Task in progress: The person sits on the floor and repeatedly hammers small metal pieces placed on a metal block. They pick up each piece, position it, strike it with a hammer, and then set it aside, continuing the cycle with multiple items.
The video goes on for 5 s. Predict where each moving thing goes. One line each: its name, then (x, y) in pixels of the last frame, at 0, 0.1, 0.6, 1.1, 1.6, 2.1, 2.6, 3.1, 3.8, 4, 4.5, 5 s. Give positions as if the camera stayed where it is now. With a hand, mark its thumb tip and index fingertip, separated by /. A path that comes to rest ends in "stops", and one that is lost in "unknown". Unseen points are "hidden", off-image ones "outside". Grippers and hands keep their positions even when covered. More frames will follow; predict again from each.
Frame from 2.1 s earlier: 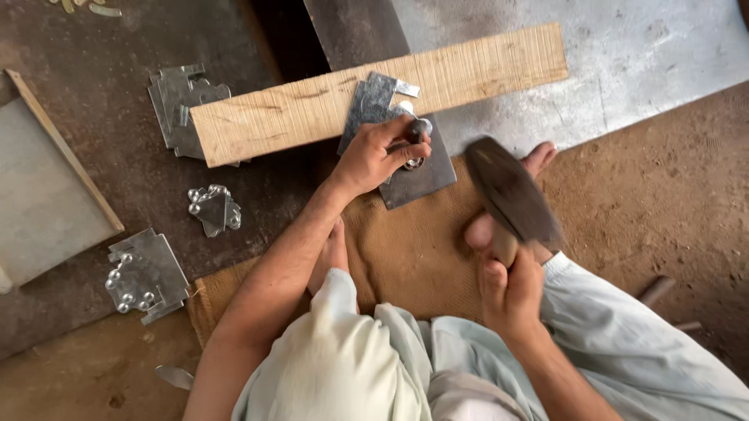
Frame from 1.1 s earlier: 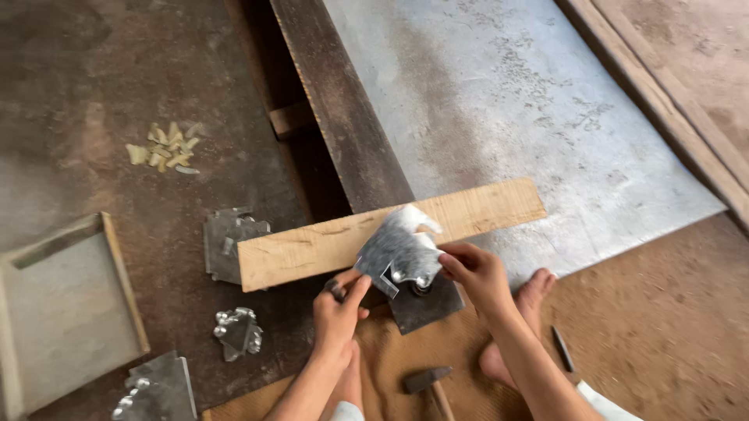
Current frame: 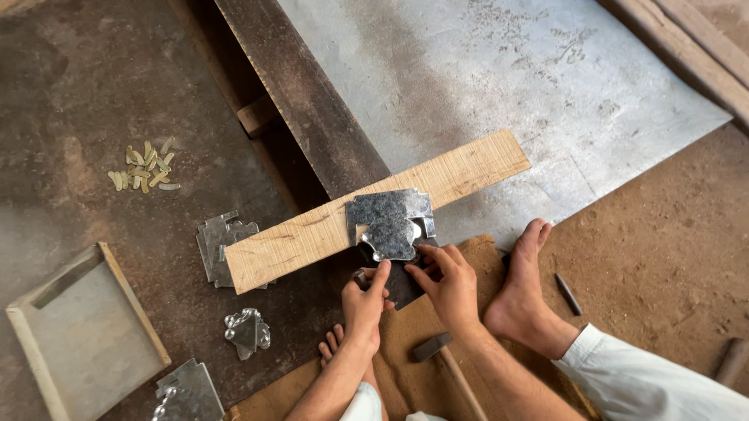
wooden-handled hammer: (453, 371) (453, 371) (453, 371) (474, 352) (462, 258) (454, 270) (460, 263) (445, 280) (449, 287) (455, 269) (587, 284) (444, 290)
steel punch: (360, 278) (361, 283) (375, 236) (404, 232) (408, 238) (408, 239) (405, 248) (381, 225) (383, 227) (382, 224) (398, 235) (381, 227)
left hand: (385, 266)/(387, 277) (383, 267)/(382, 283) (387, 247)/(390, 229) (414, 242)/(415, 230) (421, 244)/(416, 235) (423, 247)/(420, 235) (419, 248)/(414, 237) (387, 223)/(393, 221) (388, 220)/(396, 219) (389, 222)/(396, 222) (406, 242)/(407, 232) (384, 225)/(394, 225)
right hand: (410, 269)/(420, 247) (410, 269)/(420, 247) (420, 281)/(434, 249) (482, 382)/(485, 380) (502, 287)/(509, 283) (484, 279)/(487, 288) (491, 296)/(493, 298) (477, 324)/(492, 323) (464, 324)/(478, 331) (475, 319)/(484, 327) (574, 376)/(547, 373) (471, 334)/(486, 343)

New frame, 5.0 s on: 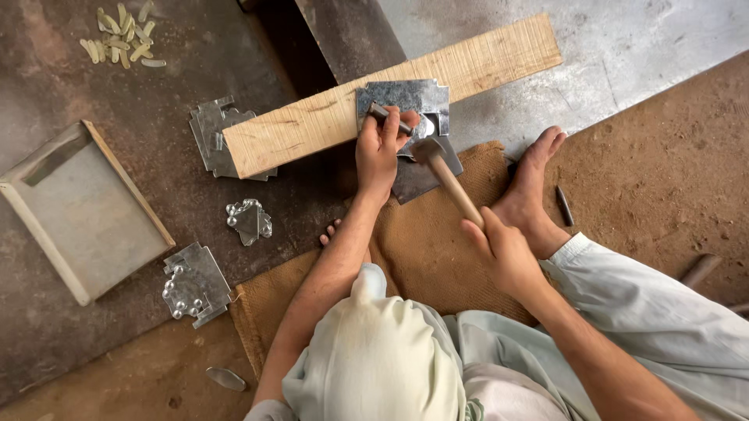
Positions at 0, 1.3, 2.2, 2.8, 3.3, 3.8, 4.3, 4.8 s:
wooden-handled hammer: (451, 185) (505, 195) (457, 280) stops
steel punch: (390, 118) (414, 140) (359, 145) (364, 154) (360, 152) (362, 154) (413, 131) (420, 132)
cut sheet-metal plate: (405, 105) (405, 105) (413, 106) (415, 114) (416, 114) (416, 115) (423, 114) (417, 115)
left hand: (394, 114)/(403, 118) (426, 147)/(422, 130) (388, 139)/(389, 137) (396, 143)/(386, 150) (396, 143)/(386, 151) (397, 144)/(385, 153) (422, 137)/(425, 125) (429, 146)/(432, 135)
right hand: (470, 229)/(483, 239) (496, 234)/(504, 229) (468, 130)/(502, 100) (440, 149)/(457, 118) (440, 144)/(456, 117) (440, 145)/(457, 119) (441, 144)/(457, 118) (450, 288)/(463, 287)

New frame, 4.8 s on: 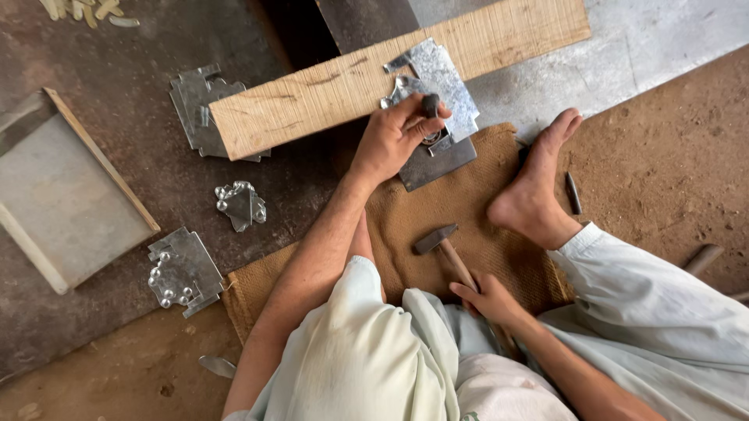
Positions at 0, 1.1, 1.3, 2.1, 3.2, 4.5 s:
wooden-handled hammer: (461, 271) (498, 137) (744, 108) (495, 147) (464, 169) (560, 202)
steel punch: (431, 111) (435, 114) (423, 108) (422, 109) (405, 83) (440, 127)
left hand: (440, 127)/(443, 114) (439, 124)/(442, 102) (435, 116)/(437, 103) (435, 118)/(431, 108) (417, 90)/(418, 88) (444, 134)/(443, 115)
right hand: (452, 275)/(464, 274) (517, 167)/(558, 149) (648, 134)/(627, 163) (517, 200)/(516, 204) (488, 202)/(493, 222) (527, 222)/(513, 231)

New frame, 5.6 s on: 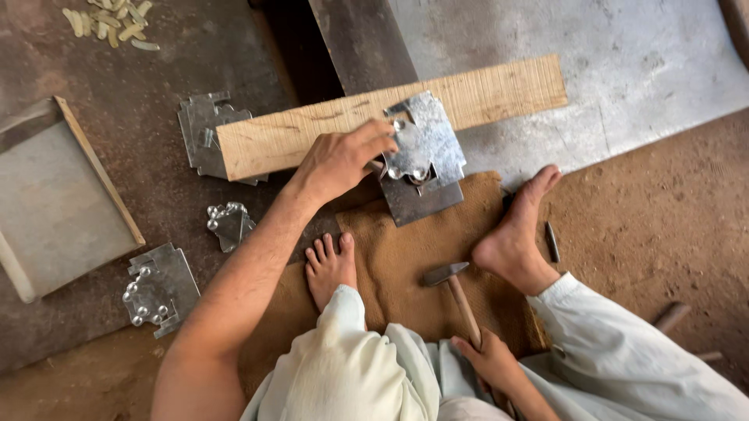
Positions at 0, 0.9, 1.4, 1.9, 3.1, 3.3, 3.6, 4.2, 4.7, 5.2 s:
steel punch: (376, 167) (254, 188) (105, 302) hidden hidden (373, 271) (376, 225) (374, 231) (381, 225) (417, 204)
cut sheet-metal plate: (423, 143) (292, 140) (152, 289) stops
cut sheet-metal plate: (211, 133) (211, 133) (211, 133) (222, 134) hidden hidden (393, 206) (394, 220) (406, 223) (434, 202)
left hand: (377, 155)/(387, 151) (239, 167)/(252, 160) (111, 282)/(93, 285) (227, 152)/(189, 145) (310, 285)/(292, 235) (388, 283)/(377, 220) (413, 267)/(400, 190) (416, 267)/(407, 195) (424, 264)/(416, 193) (448, 233)/(430, 162)
right hand: (459, 330)/(474, 340) (372, 225)/(361, 216) (339, 232)/(322, 227) (353, 229)/(343, 223) unknown

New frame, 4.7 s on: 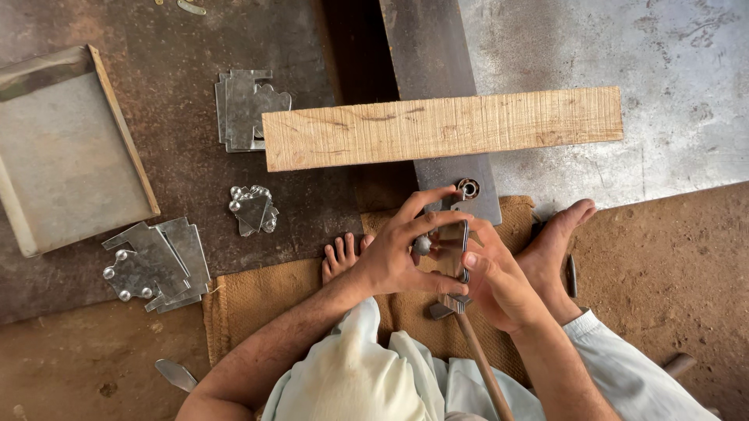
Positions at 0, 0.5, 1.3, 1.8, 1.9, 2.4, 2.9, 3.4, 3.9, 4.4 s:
wooden-handled hammer: (472, 339) (472, 339) (472, 339) (472, 339) (472, 339) (472, 339) (472, 339) (472, 339) (472, 339) (709, 315)
steel punch: (421, 246) (459, 228) (453, 222) (411, 225) (405, 220) (406, 228) (406, 231) (386, 195) (471, 172) (475, 180)
cut sheet-metal plate: (456, 251) (488, 232) (534, 216) (462, 162) (455, 162) (454, 169) (453, 169) (450, 170) (451, 157) (451, 157)
left hand: (461, 294)/(467, 219) (485, 263)/(483, 186) (461, 224)/(459, 174) (439, 224)/(415, 178) (434, 221)/(411, 176) (431, 228)/(409, 184) (430, 228)/(407, 188) (426, 183)/(413, 178) (482, 192)/(481, 182) (480, 200)/(480, 187)
right hand: (471, 255)/(453, 222) (513, 255)/(517, 240) (553, 236)/(563, 218) (495, 185)/(493, 177) (487, 181)/(487, 172) (475, 177)/(486, 182) (474, 176)/(487, 181) (472, 177)/(487, 184) (512, 260)/(532, 250) (615, 356)/(611, 337)

